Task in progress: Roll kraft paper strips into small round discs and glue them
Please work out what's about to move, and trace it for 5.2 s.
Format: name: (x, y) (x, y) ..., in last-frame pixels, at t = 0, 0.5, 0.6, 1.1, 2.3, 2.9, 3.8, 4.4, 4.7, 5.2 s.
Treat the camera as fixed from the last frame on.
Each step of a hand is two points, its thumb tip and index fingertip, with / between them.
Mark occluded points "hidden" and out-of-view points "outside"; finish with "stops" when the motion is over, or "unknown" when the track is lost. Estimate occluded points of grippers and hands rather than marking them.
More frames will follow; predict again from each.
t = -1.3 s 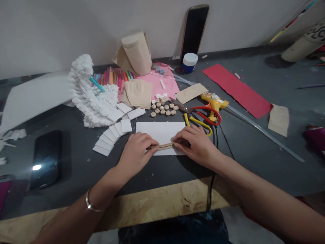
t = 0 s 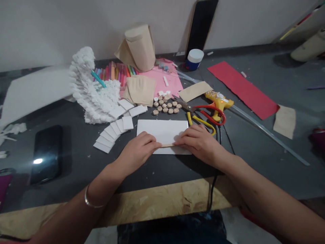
left hand: (157, 147)/(161, 147) (154, 148)/(157, 148) (155, 147)/(157, 147) (156, 140)/(155, 137) (161, 146)/(161, 144) (151, 145)/(151, 147) (150, 144)/(147, 143) (151, 146)/(151, 144) (164, 152)/(161, 141) (165, 151)/(163, 151)
right hand: (179, 143)/(175, 145) (180, 142)/(175, 144) (180, 141)/(177, 143) (182, 139)/(181, 139) (174, 142)/(175, 142) (178, 139)/(178, 139) (177, 138)/(180, 135) (179, 141)/(182, 146) (178, 146)/(180, 153) (170, 151)/(171, 147)

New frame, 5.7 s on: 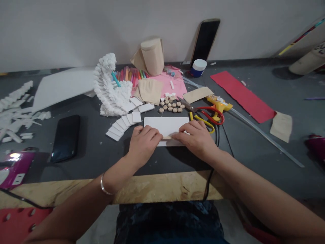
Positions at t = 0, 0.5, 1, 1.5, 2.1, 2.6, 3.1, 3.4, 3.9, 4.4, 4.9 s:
narrow folded kraft paper strip: (167, 138) (164, 138) (166, 139) (168, 140) (170, 140) (170, 140) (169, 140) (171, 140) (173, 138) (174, 139) (173, 141)
left hand: (160, 138)/(161, 140) (157, 140)/(155, 133) (155, 140)/(154, 142) (162, 142)/(161, 143) (161, 140)/(160, 142) (160, 139)/(158, 143) (161, 139)/(161, 140) (162, 140)/(163, 142) (162, 138)/(167, 140) (163, 139)/(169, 142) (173, 143)/(173, 138)
right hand: (177, 136)/(173, 137) (178, 136)/(174, 137) (177, 137)/(178, 139) (178, 137)/(179, 139) (180, 138)/(182, 140) (181, 140)/(184, 141) (181, 138)/(182, 139) (183, 140)/(182, 141) (185, 139)/(176, 136) (181, 139)/(177, 139) (180, 139)/(178, 142)

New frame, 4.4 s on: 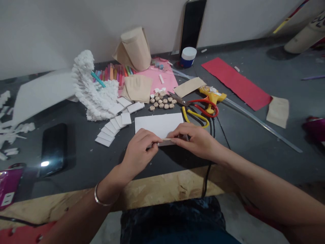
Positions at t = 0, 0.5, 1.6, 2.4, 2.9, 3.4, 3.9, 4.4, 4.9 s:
narrow folded kraft paper strip: (166, 140) (166, 142) (164, 136) (165, 136) (167, 135) (172, 135) stops
left hand: (155, 141)/(162, 143) (166, 144)/(165, 139) (158, 138)/(159, 140) (159, 137)/(161, 137) (159, 137)/(163, 136) (171, 139)/(173, 135) (167, 136)/(170, 137) stops
right hand: (173, 139)/(170, 140) (173, 139)/(171, 142) (174, 134)/(174, 135) (175, 134)/(182, 129) (175, 133)/(185, 129) (174, 134)/(183, 132) (172, 136)/(174, 130) (174, 135)/(174, 137) (176, 136)/(175, 138)

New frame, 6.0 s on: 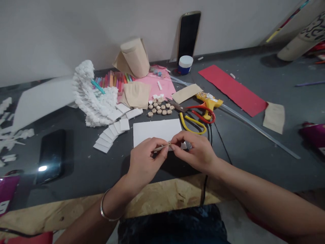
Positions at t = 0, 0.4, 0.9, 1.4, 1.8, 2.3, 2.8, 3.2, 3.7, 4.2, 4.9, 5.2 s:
narrow folded kraft paper strip: (168, 145) (168, 146) (170, 148) (170, 147) (172, 151) (170, 147) (167, 144) (169, 142) (170, 145) (173, 151) (170, 146) (169, 144)
left hand: (165, 148)/(168, 147) (166, 147)/(168, 147) (169, 150)/(169, 150) (169, 148)/(168, 149) (173, 151)/(174, 147) (168, 148)/(168, 148) (165, 144)/(165, 145) (165, 144)/(166, 143) (166, 145)/(168, 147) (172, 150)/(173, 148) (168, 145)/(169, 146) (167, 144)/(168, 145)
right hand: (173, 145)/(172, 146) (173, 146)/(173, 148) (171, 149)/(172, 149) (171, 147)/(173, 150) (172, 151)/(175, 156) (169, 148)/(173, 149) (170, 145)/(169, 145) (174, 142)/(172, 143) (174, 145)/(174, 146) (174, 153)/(174, 155) (170, 146)/(172, 147) (172, 146)/(170, 146)

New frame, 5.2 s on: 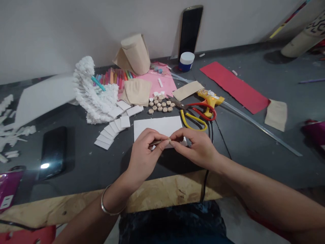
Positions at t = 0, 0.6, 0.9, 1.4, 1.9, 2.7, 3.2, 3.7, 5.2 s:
left hand: (168, 141)/(169, 141) (166, 140)/(170, 139) (167, 140)/(167, 142) (166, 140)/(167, 143) (169, 143)/(170, 140) (166, 140)/(168, 140) (169, 141)/(169, 142) (167, 143)/(166, 144) (169, 144)/(175, 143)
right hand: (172, 142)/(171, 142) (174, 141)/(173, 141) (174, 141)/(174, 141) (174, 142)/(174, 141) (172, 144)/(172, 144) (170, 143)/(171, 139) (170, 143)/(170, 139) (174, 142)/(176, 138) (175, 148)/(179, 136)

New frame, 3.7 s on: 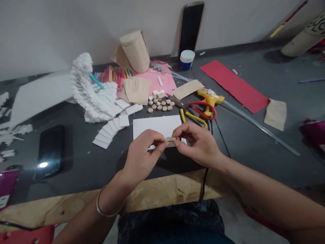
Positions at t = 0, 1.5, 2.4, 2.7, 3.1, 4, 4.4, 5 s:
narrow folded kraft paper strip: (171, 139) (172, 145) (169, 137) (172, 135) (172, 137) (173, 145) (175, 147) (167, 138)
left hand: (166, 142)/(165, 143) (169, 144)/(175, 143) (166, 138)/(168, 137) (166, 138)/(170, 136) (165, 141)/(166, 143) (169, 144)/(169, 146) (173, 148)/(181, 144) (168, 137)/(169, 141)
right hand: (174, 142)/(176, 137) (174, 147)/(179, 135) (168, 140)/(171, 136) (170, 138)/(174, 135) (170, 140)/(176, 137) (173, 148)/(174, 144) (174, 150)/(175, 149) (170, 141)/(169, 134)

